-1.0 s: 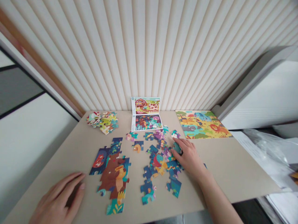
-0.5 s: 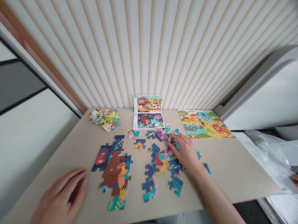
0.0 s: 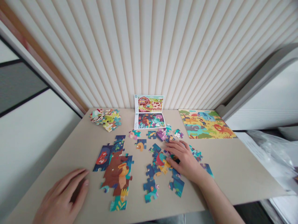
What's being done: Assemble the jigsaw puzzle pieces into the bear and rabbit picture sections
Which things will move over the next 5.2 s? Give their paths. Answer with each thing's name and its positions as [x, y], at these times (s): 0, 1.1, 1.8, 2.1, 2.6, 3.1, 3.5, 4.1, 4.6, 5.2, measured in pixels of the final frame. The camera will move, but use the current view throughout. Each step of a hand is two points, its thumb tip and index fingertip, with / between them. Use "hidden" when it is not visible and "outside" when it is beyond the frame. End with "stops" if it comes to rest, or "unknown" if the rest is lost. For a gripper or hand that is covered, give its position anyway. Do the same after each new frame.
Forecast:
teal and red puzzle piece: [161, 159] [170, 147] [170, 146] [170, 145] hidden hidden hidden [174, 149] stops
purple puzzle piece: [161, 134] [161, 134] [161, 134] [161, 134] [160, 134] [157, 146] stops
pink and lilac puzzle piece: hidden hidden hidden hidden hidden [160, 132] [161, 133] [156, 142] stops
teal puzzle piece with white rabbit face: hidden hidden hidden hidden hidden hidden hidden [165, 130] [164, 133] [162, 139]
right hand: [167, 159]/[164, 150] [171, 151]/[168, 147] [171, 151]/[167, 150] [169, 152]/[167, 150] [158, 145]/[157, 136] [163, 143]/[159, 140] [161, 138]/[160, 131] [169, 133]/[171, 131] [163, 136]/[165, 129] [164, 141]/[164, 129]

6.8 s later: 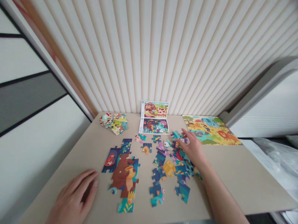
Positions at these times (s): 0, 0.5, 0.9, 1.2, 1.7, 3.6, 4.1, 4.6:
left hand: [95, 186]/[97, 175] [96, 186]/[97, 175] [95, 186]/[97, 175] [96, 187]/[98, 175] [96, 186]/[98, 175] [97, 195]/[104, 185] [96, 189]/[100, 177] [96, 191]/[100, 178]
right hand: [177, 139]/[180, 129] [174, 139]/[176, 132] [175, 141]/[174, 137] [173, 144]/[171, 141] [171, 148]/[168, 144] [187, 200]/[182, 193] [188, 183]/[186, 178] [185, 182]/[182, 176]

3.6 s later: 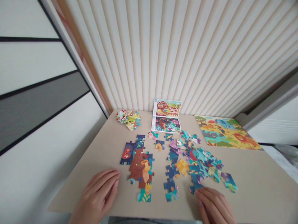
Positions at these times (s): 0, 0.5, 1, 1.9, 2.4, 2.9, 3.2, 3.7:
left hand: [115, 184]/[121, 176] [114, 178]/[117, 168] stops
right hand: [202, 200]/[197, 192] [202, 183]/[200, 178] [200, 182]/[196, 176] [198, 182]/[195, 175] [198, 182]/[194, 175] [198, 182]/[194, 174] [198, 182]/[194, 174] [198, 184]/[193, 177]

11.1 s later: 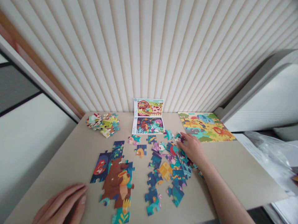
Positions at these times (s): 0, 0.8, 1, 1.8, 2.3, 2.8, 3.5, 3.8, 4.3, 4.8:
purple puzzle piece with white rabbit: [179, 138] [176, 142] [165, 155] [171, 178] [162, 176] [159, 170] stops
turquoise leafy puzzle piece: [168, 135] [168, 135] [168, 135] [168, 135] [168, 135] [168, 135] [168, 134] [168, 133] [171, 133] [182, 149]
right hand: [180, 141]/[180, 133] [179, 145]/[180, 135] [171, 159]/[168, 147] [179, 182]/[174, 168] [170, 179]/[163, 165] [167, 172]/[160, 163] [169, 139]/[171, 131] [169, 138]/[169, 130] [173, 137]/[175, 126] [186, 156]/[186, 143]

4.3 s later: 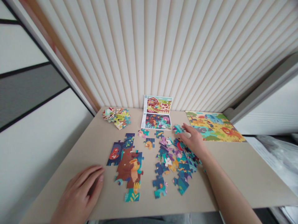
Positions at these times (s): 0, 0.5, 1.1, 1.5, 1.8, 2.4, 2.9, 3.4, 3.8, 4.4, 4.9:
dark blue puzzle piece with yellow patch: [161, 169] [161, 169] [161, 169] [161, 169] [161, 169] [165, 169] [161, 177] [155, 194] [153, 188] [149, 167] [150, 150]
turquoise leafy puzzle piece: [178, 129] [189, 145] [192, 163] hidden hidden hidden hidden hidden hidden hidden hidden
left hand: [101, 181]/[104, 171] [101, 181]/[104, 171] [123, 201]/[133, 192] [138, 213]/[147, 205] [125, 208]/[135, 200] [129, 199]/[139, 188] [139, 198]/[145, 183] [144, 202]/[147, 201] [146, 196]/[148, 193] [146, 181]/[145, 176] [122, 166]/[124, 151]
right hand: [180, 133]/[182, 124] [193, 151]/[193, 140] [192, 173]/[188, 163] [172, 182]/[166, 175] [168, 174]/[165, 166] [172, 167]/[168, 156] [167, 172]/[164, 164] [158, 187]/[151, 177] [156, 179]/[152, 169] [156, 170]/[154, 160] [153, 145]/[151, 136]

